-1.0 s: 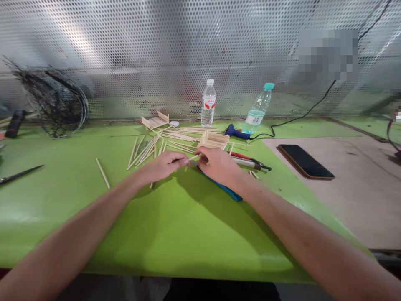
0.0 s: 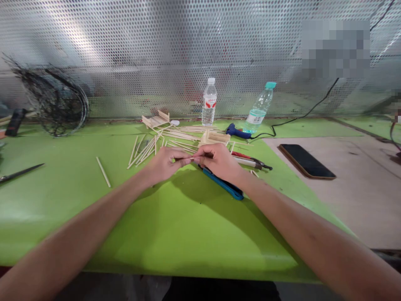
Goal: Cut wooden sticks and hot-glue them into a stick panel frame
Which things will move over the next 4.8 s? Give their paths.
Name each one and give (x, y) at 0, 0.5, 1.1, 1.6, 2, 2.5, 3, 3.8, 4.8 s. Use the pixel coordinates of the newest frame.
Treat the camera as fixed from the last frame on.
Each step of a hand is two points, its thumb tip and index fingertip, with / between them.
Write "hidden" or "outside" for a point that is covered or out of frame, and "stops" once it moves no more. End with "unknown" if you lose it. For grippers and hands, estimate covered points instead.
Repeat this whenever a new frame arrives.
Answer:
blue utility knife: (222, 183) (221, 183) (219, 180) (210, 174) (200, 162) (199, 163) (197, 169) (196, 169) (192, 169)
short wooden stick: (192, 158) (188, 160) (186, 160) (185, 163) (185, 163) (185, 162) (181, 161) stops
left hand: (192, 161)/(195, 162) (191, 161)/(192, 163) (184, 163)/(182, 163) (183, 164)/(181, 165) (181, 165)/(181, 164) (182, 164)/(179, 164) stops
right hand: (195, 158)/(194, 162) (195, 159)/(195, 161) (204, 170)/(204, 166) (202, 168)/(196, 152) (199, 158)/(190, 150) (203, 169)/(193, 153) (198, 172)/(192, 168) (200, 172)/(192, 171) (199, 174)/(188, 167)

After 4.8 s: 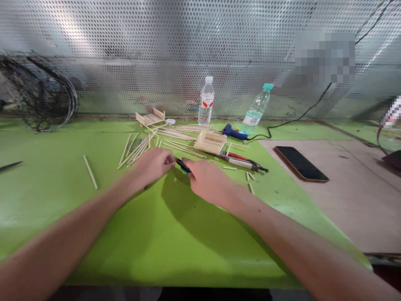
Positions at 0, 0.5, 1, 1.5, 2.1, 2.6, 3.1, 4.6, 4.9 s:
left hand: (173, 164)/(172, 165) (173, 164)/(172, 166) (173, 164)/(172, 165) (172, 163)/(171, 168) (170, 163)/(171, 168) (172, 164)/(171, 166) (173, 162)/(171, 165) (170, 156)/(173, 156) (172, 157)/(174, 159)
right hand: (194, 175)/(183, 168) (194, 177)/(182, 166) (193, 178)/(181, 163) (192, 179)/(182, 169) (193, 179)/(182, 169) (193, 179)/(179, 160) (194, 176)/(178, 160) (196, 171)/(180, 162) (196, 171)/(181, 164)

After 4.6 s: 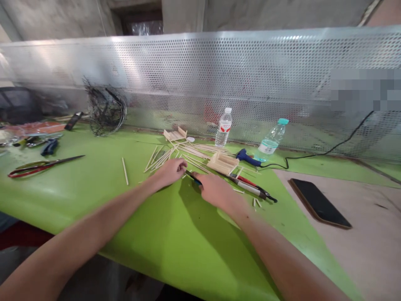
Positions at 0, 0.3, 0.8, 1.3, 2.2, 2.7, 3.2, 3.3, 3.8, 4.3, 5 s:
blue utility knife: (197, 181) (199, 182) (198, 183) (200, 183) (194, 186) (193, 187) (193, 187) (193, 188) (204, 199) (208, 201) (208, 201)
short wooden stick: (186, 171) (187, 175) (187, 175) (188, 176) (188, 175) (187, 177) (188, 178) stops
left hand: (185, 169)/(187, 170) (187, 171)/(188, 173) (188, 171)/(189, 173) (190, 173)/(190, 174) (188, 174)/(189, 175) (190, 175)/(191, 178) stops
right hand: (205, 186)/(193, 176) (205, 186)/(193, 178) (202, 184)/(194, 176) (208, 184)/(194, 178) (201, 188)/(194, 188) (201, 190)/(195, 190) (202, 192)/(195, 191) (201, 192)/(195, 191) (198, 191)/(196, 191) (201, 176)/(202, 165) (223, 172)/(218, 167)

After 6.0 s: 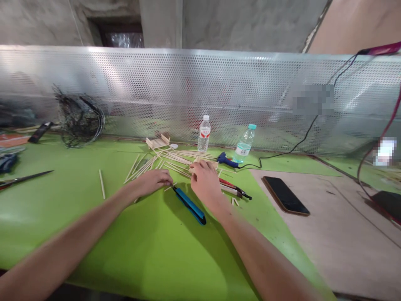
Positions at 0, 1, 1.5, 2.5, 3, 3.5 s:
wooden stick panel frame: (204, 164) (205, 168) (202, 165) (230, 130) (151, 174) (162, 154)
right hand: (196, 174)/(191, 170) (216, 186)/(221, 163) (214, 180)/(220, 155) (205, 155)/(216, 142) (167, 200)/(175, 169) (171, 182)/(187, 155)

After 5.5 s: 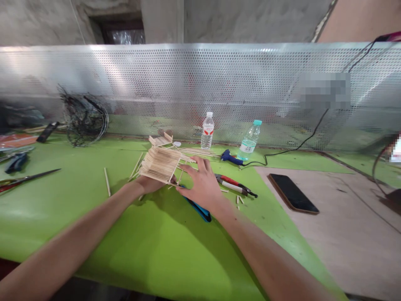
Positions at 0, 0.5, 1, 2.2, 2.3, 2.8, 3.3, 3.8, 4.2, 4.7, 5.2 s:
wooden stick panel frame: (160, 165) (161, 165) (161, 164) (160, 169) (160, 169) (192, 153) (203, 159) stops
right hand: (179, 187)/(180, 166) (178, 187)/(185, 157) (178, 185)/(190, 149) (176, 194)/(183, 160) (176, 194)/(183, 161) (199, 171)/(213, 151) (206, 172)/(219, 157) (205, 173)/(215, 160) (180, 187)/(191, 192) (184, 201)/(184, 187) (188, 197)/(186, 190)

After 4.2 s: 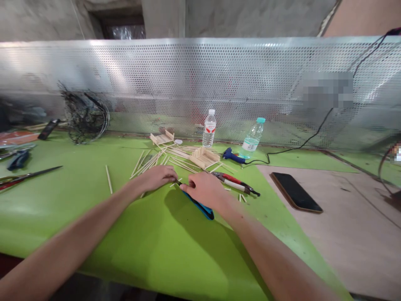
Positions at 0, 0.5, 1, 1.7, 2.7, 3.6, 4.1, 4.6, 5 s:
left hand: (176, 179)/(178, 182) (176, 179)/(179, 181) (176, 179)/(179, 182) (170, 188)/(181, 179) (173, 192)/(182, 179) stops
right hand: (182, 185)/(193, 190) (186, 199)/(186, 185) (191, 195)/(188, 188) (192, 196)/(187, 188) (189, 197)/(184, 187) stops

